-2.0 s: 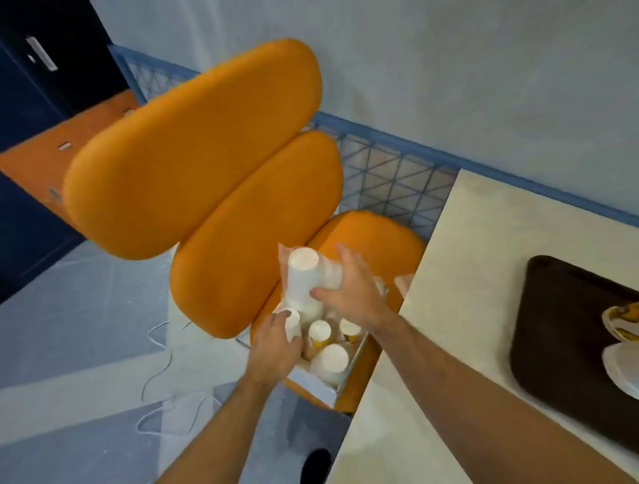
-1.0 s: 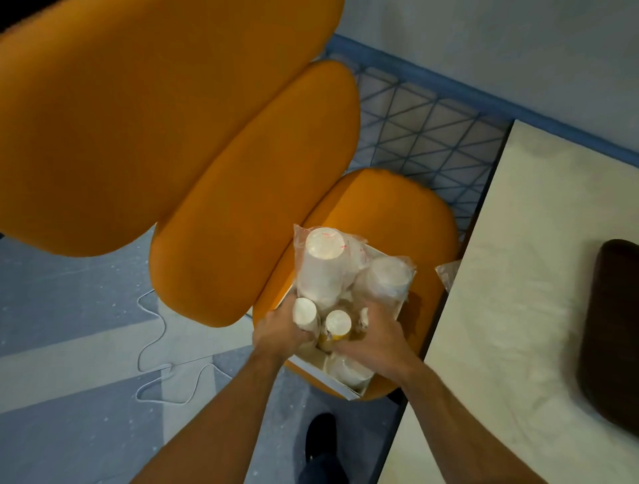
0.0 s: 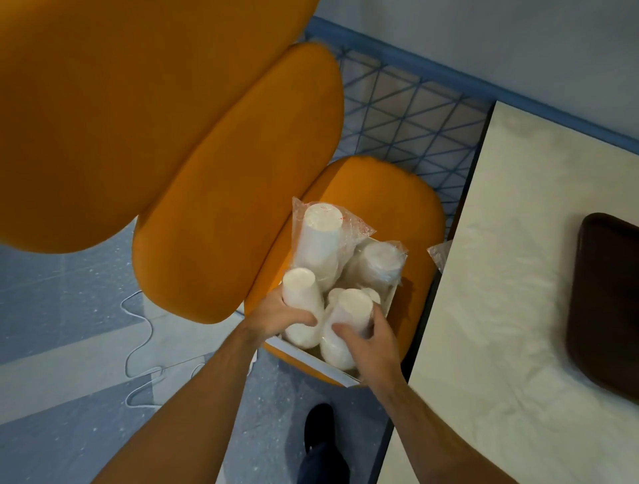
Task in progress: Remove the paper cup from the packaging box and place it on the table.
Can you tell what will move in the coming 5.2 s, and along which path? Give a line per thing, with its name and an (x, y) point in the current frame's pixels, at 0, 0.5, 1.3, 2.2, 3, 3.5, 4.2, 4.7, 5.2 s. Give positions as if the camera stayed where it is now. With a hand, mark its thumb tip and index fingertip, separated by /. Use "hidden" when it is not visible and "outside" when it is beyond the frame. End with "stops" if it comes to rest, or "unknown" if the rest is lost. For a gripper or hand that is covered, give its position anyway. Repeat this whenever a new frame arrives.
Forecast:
wrapped stack of small white cups: (303, 305) (318, 297) outside outside outside stops
wrapped stack of small white cups: (346, 327) (381, 325) outside outside hidden hidden hidden hidden hidden
wrapped stack of yellow printed cups: (335, 295) (335, 295) (335, 295) (335, 295) (335, 295) (333, 314) (333, 328) (332, 325) (326, 312)
wrapped stack of yellow printed cups: (370, 296) (370, 296) (370, 296) (370, 296) (370, 296) (366, 307) (359, 310) (360, 299) (369, 287)
left hand: (318, 323)/(304, 289) (347, 317)/(322, 270) outside outside (623, 467)/outside (351, 331)/(338, 302) (342, 353)/(340, 315) (342, 345)/(340, 314) (344, 327)/(339, 295)
right hand: (332, 324)/(358, 295) (355, 338)/(390, 284) outside outside outside (378, 321)/(385, 293) (364, 306)/(361, 290) (350, 298)/(362, 280) (372, 264)/(378, 257)

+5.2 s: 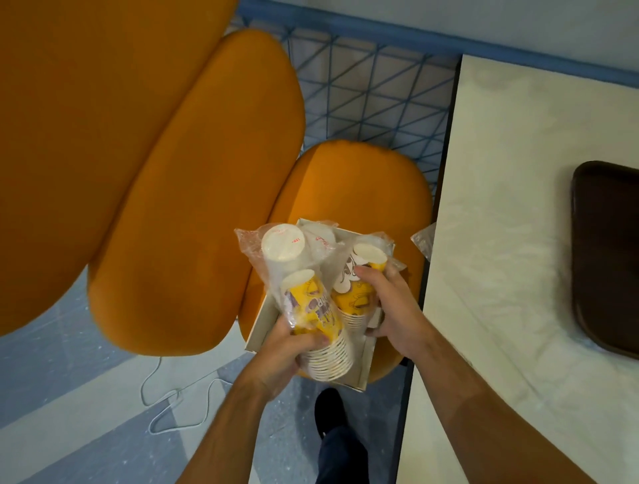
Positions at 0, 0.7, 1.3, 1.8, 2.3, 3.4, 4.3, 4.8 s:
wrapped stack of yellow printed cups: (316, 323) (587, 388) outside outside outside hidden hidden hidden
wrapped stack of yellow printed cups: (358, 284) outside outside outside outside hidden hidden hidden
tall bagged stack of large white cups: (285, 254) (285, 254) (285, 254) (285, 254) (285, 254) (285, 254) (314, 272) (411, 251)
left hand: (333, 342)/(325, 306) outside/(586, 363) outside outside outside (325, 362)/(333, 349) (290, 327)/(279, 301) (311, 268)/(321, 257)
right hand: (352, 268)/(359, 257) (629, 393)/(635, 321) outside outside outside (386, 337)/(397, 284) (286, 299)/(317, 271) (370, 292)/(410, 231)

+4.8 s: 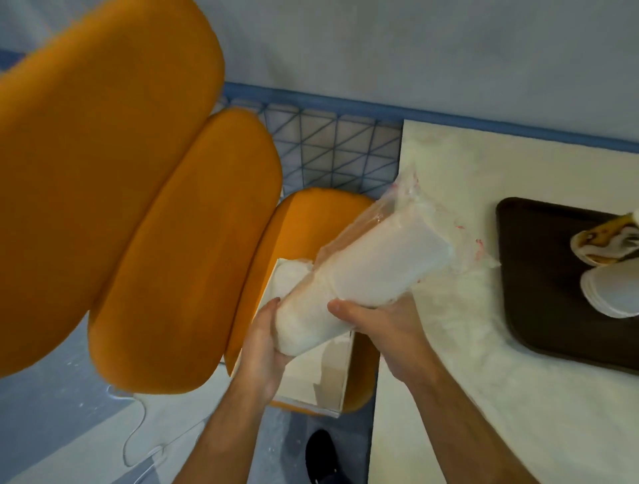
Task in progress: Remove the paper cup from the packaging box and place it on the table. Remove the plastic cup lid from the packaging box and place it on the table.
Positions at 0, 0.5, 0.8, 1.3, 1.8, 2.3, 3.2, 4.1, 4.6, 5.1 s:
tall bagged stack of large white cups: (361, 277) outside outside hidden outside outside outside hidden hidden hidden
wrapped stack of plastic lids: (299, 289) (299, 289) (299, 289) (299, 289) (299, 289) (299, 289) (299, 289) (295, 280) (295, 280) (320, 271)
wrapped stack of plastic lids: (342, 294) (342, 294) (342, 294) (342, 294) (342, 294) (342, 294) (342, 294) (340, 286) (337, 288) (377, 297)
left hand: (284, 297)/(294, 289) (566, 306)/(548, 293) outside outside outside outside (596, 393)/(616, 387) (294, 279)/(286, 290) (301, 273)/(286, 281) (325, 268)/(305, 254)
right hand: (324, 310)/(358, 261) outside outside unknown

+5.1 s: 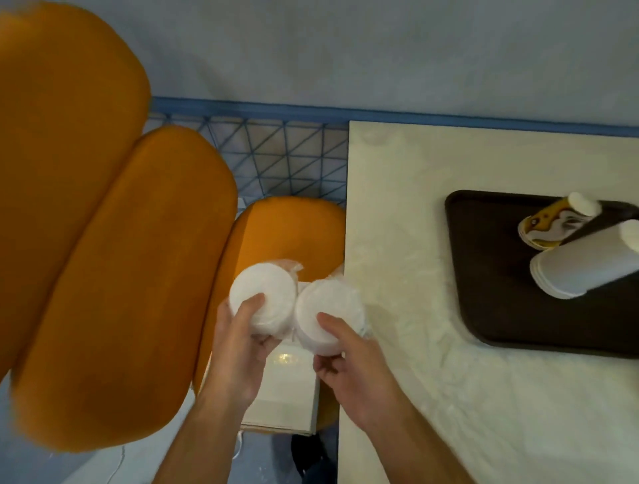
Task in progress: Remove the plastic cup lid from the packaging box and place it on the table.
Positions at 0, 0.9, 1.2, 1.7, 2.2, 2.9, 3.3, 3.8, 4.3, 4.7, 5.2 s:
wrapped stack of plastic lids: (264, 297) (391, 268) (385, 269) (378, 266) stops
wrapped stack of plastic lids: (329, 315) (432, 308) stops
wrapped stack of plastic lids: hidden (260, 318) (260, 318) (260, 318) (260, 318) (258, 313) (260, 317) (250, 314) (259, 194) (379, 134) (383, 200)
wrapped stack of plastic lids: hidden hidden hidden hidden (292, 314) (290, 313) (293, 318) (285, 311) (315, 223) (462, 149) (433, 224)
left hand: (268, 294)/(250, 279) (379, 263)/(358, 251) (372, 264)/(355, 262) (303, 301)/(290, 290) (268, 326)/(251, 306) (283, 324)/(262, 297) (285, 332)/(265, 306) (268, 314)/(247, 301) (264, 190)/(236, 162) (410, 139)/(379, 111) (406, 205)/(381, 181)
right hand: (314, 321)/(330, 305) (442, 311)/(452, 299) (443, 317)/(453, 302) (388, 291)/(397, 264) (283, 330)/(304, 301) (276, 327)/(291, 293) (273, 337)/(285, 300) (263, 322)/(279, 295) (300, 224)/(319, 193) (444, 145)/(480, 122) (401, 226)/(429, 202)

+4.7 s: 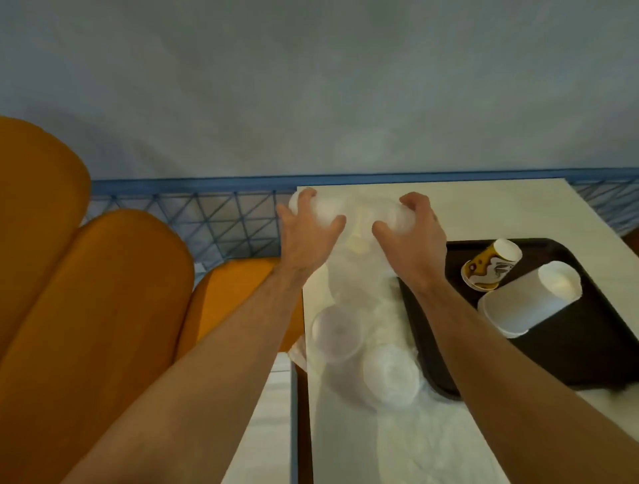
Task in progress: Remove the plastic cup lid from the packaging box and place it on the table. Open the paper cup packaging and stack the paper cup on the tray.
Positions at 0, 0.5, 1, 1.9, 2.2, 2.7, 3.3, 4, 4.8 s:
wrapped stack of plastic lids: (318, 211) (333, 265) (340, 280) (335, 278) stops
wrapped stack of plastic lids: (391, 219) (381, 284) (376, 299) (378, 310) stops
left hand: (345, 214)/(315, 190) (353, 270)/(329, 247) (345, 269)/(333, 248) (333, 330)/(333, 297) (377, 380)/(384, 364) outside outside outside outside
right hand: (374, 220)/(401, 196) (351, 292)/(373, 265) (356, 304)/(373, 279) (380, 322)/(388, 290) (418, 357)/(411, 334) outside outside outside outside

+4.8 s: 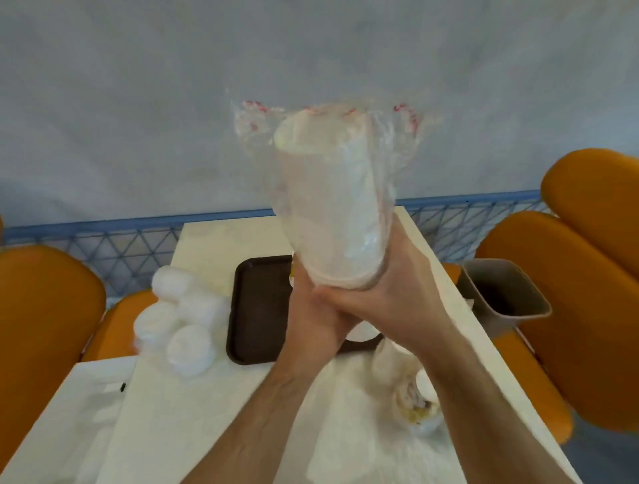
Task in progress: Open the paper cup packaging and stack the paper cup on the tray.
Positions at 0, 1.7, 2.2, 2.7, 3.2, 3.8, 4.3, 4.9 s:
tall bagged stack of large white cups: (332, 200) (113, 348) (128, 357) (139, 364) (120, 372) (120, 382) (131, 375) (123, 378)
left hand: (340, 247)/(347, 239) (187, 380)/(103, 286) unknown
right hand: (313, 291)/(353, 202) (89, 323)/(80, 353) unknown

